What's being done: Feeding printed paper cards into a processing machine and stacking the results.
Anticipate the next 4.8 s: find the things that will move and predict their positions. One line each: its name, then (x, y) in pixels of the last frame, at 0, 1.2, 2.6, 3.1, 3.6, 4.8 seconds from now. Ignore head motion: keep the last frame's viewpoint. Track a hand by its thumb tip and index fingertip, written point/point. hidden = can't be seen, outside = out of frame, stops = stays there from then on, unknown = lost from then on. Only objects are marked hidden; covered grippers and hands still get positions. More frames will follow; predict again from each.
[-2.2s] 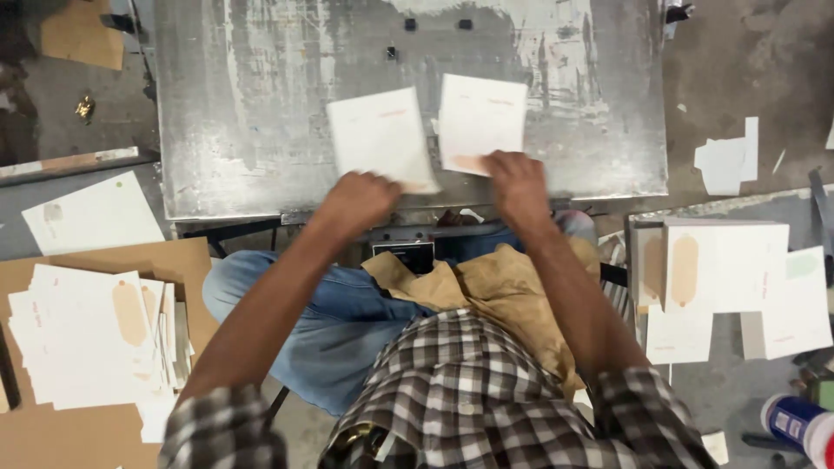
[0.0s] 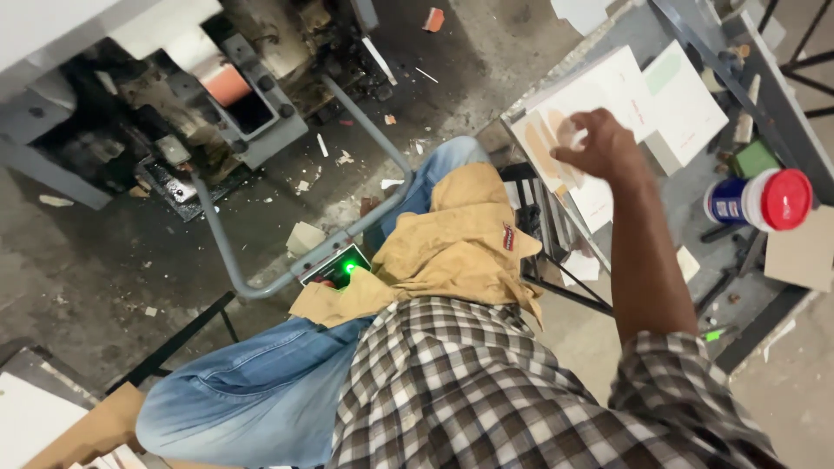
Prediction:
white printed card: hidden (179, 117) hidden hidden hidden outside
white printed card: (599, 104) (429, 35) hidden hidden hidden (168, 94)
white printed card: hidden (564, 95) (564, 95) (594, 90) (587, 94) (538, 61)
left hand: (99, 445)/(81, 429) (256, 161)/(256, 144) unknown
right hand: (557, 155)/(574, 124) (497, 95)/(486, 81) (348, 106)/(342, 75) (544, 144)/(571, 111) (551, 151)/(558, 132) (539, 106)/(530, 96)

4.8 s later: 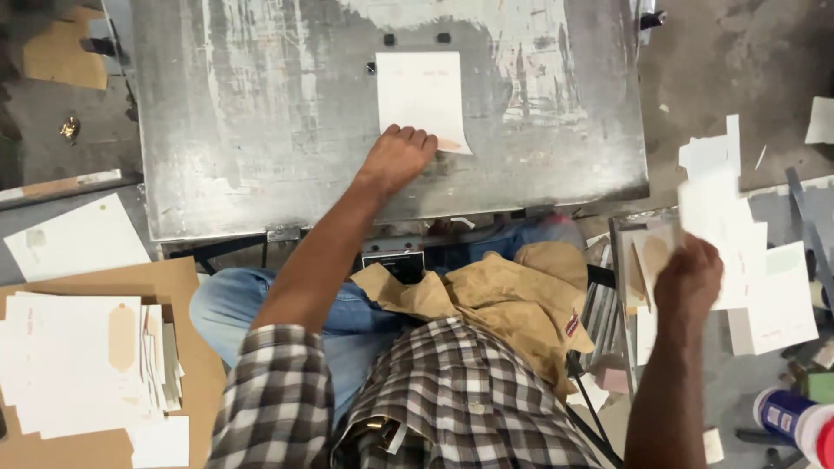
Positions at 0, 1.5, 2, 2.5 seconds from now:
white printed card: (710, 219) outside stops
white printed card: hidden (714, 236) (724, 237) (730, 258)
right hand: (679, 252)/(674, 239) (513, 162)/(526, 134) (643, 272)/(678, 251) (676, 272)/(679, 260)

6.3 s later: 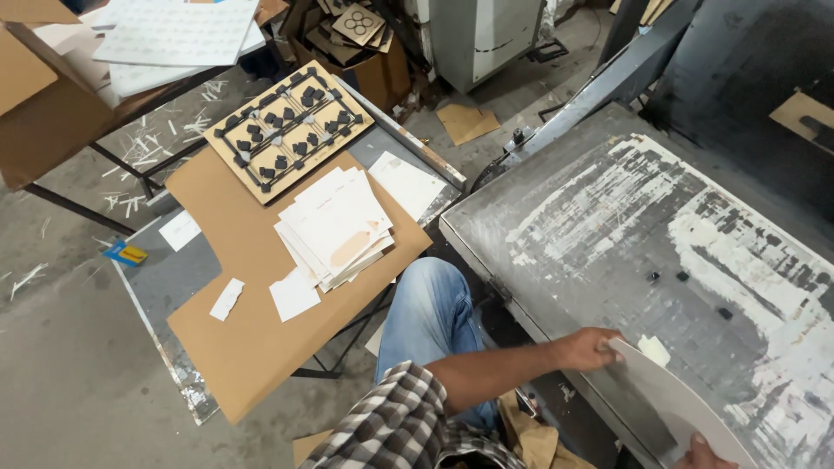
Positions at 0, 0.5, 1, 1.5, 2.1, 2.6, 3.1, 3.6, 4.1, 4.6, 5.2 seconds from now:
white printed card: (678, 404) (685, 408) (654, 415) (726, 381) (679, 358) (692, 355) (688, 358) (679, 364) hidden hidden hidden
left hand: (620, 358)/(629, 349) (612, 357)/(623, 351) (592, 364)/(600, 356) (555, 421)/(562, 419) (506, 443)/(525, 432) (506, 446)/(530, 434) (500, 449)/(503, 445) (499, 452)/(503, 442) (522, 445)/(538, 436) (520, 450)/(540, 445) (497, 406)/(512, 395)

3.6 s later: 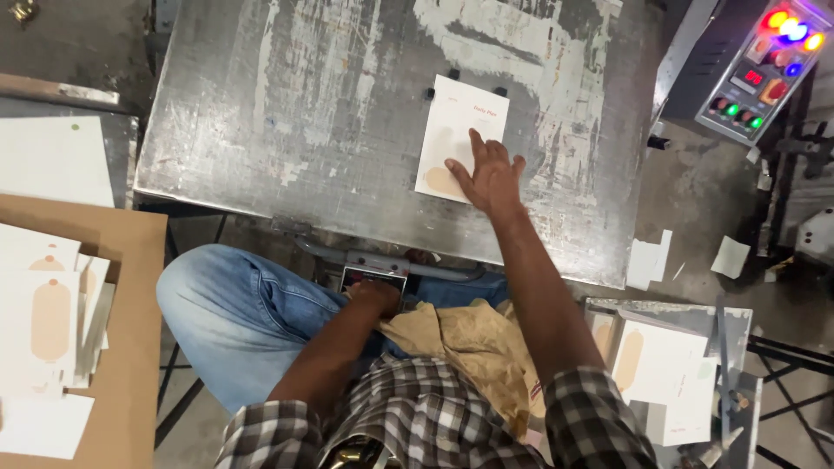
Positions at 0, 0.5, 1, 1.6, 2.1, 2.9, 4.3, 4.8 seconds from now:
white printed card: (463, 139) hidden hidden hidden hidden (432, 195) hidden hidden
white printed card: (658, 365) (658, 365) (688, 366) (692, 384) (680, 379) (527, 225) hidden hidden
left hand: (391, 308)/(389, 295) (400, 302)/(406, 282) (400, 312)/(412, 292) (355, 312)/(360, 288) (488, 195)/(496, 184) (391, 213)/(397, 208) unknown
right hand: (449, 162)/(476, 130) (533, 240)/(542, 229) (613, 364)/(658, 359) (633, 383)/(657, 368) (646, 384)/(646, 376) (535, 274)/(525, 250) (545, 251)/(557, 238) (619, 370)/(651, 363)

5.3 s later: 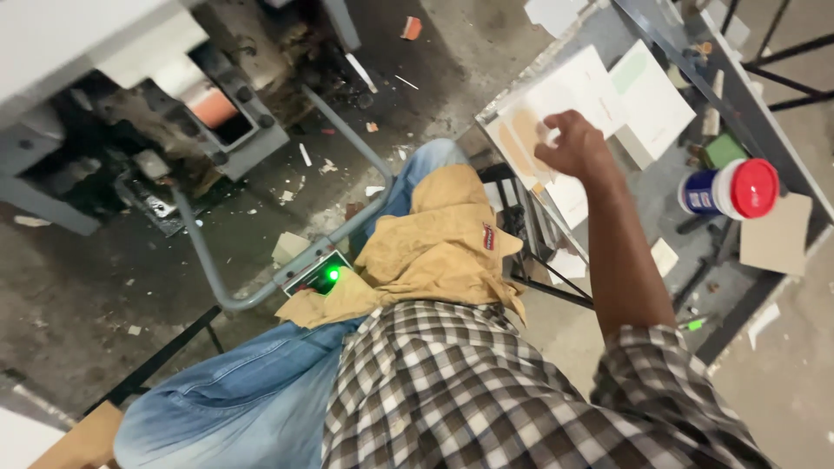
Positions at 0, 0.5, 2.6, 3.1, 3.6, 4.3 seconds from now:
white printed card: (573, 104) (576, 100) hidden hidden hidden (139, 71)
white printed card: hidden hidden (576, 100) (572, 95) (564, 99) (551, 114)
left hand: (93, 439)/(71, 425) (171, 114)/(159, 103) unknown
right hand: (541, 150)/(549, 127) (564, 137)/(557, 128) (478, 131)/(496, 88) (535, 147)/(551, 114) (538, 151)/(550, 122) (568, 130)/(556, 118)

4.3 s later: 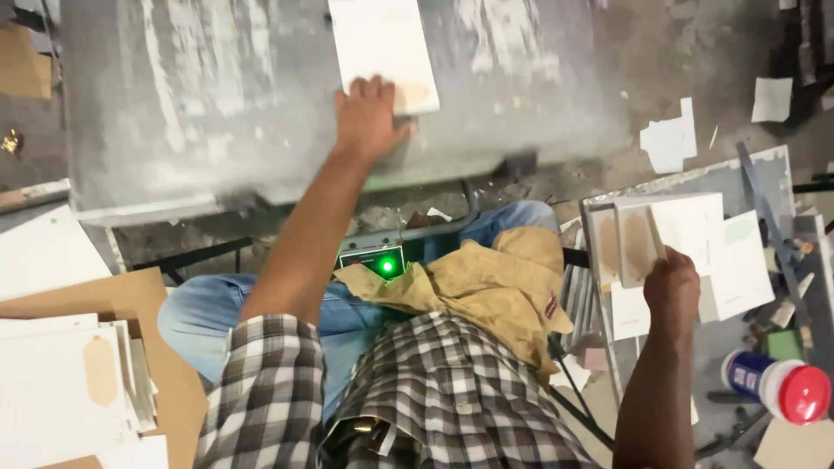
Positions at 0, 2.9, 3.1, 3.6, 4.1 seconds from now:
white printed card: (384, 52) hidden (47, 377) stops
white printed card: (658, 242) hidden hidden (377, 39) (368, 112)
white printed card: hidden (673, 236) (683, 246) (669, 250) (543, 120)
left hand: (404, 122)/(396, 85) (122, 294)/(108, 270) (209, 247)/(197, 223) (406, 112)/(395, 68) (360, 158)/(365, 152)
right hand: (664, 263)/(657, 247) (623, 265)/(643, 245) (647, 276)/(653, 264) (674, 279)/(668, 261) (563, 190)/(558, 164)

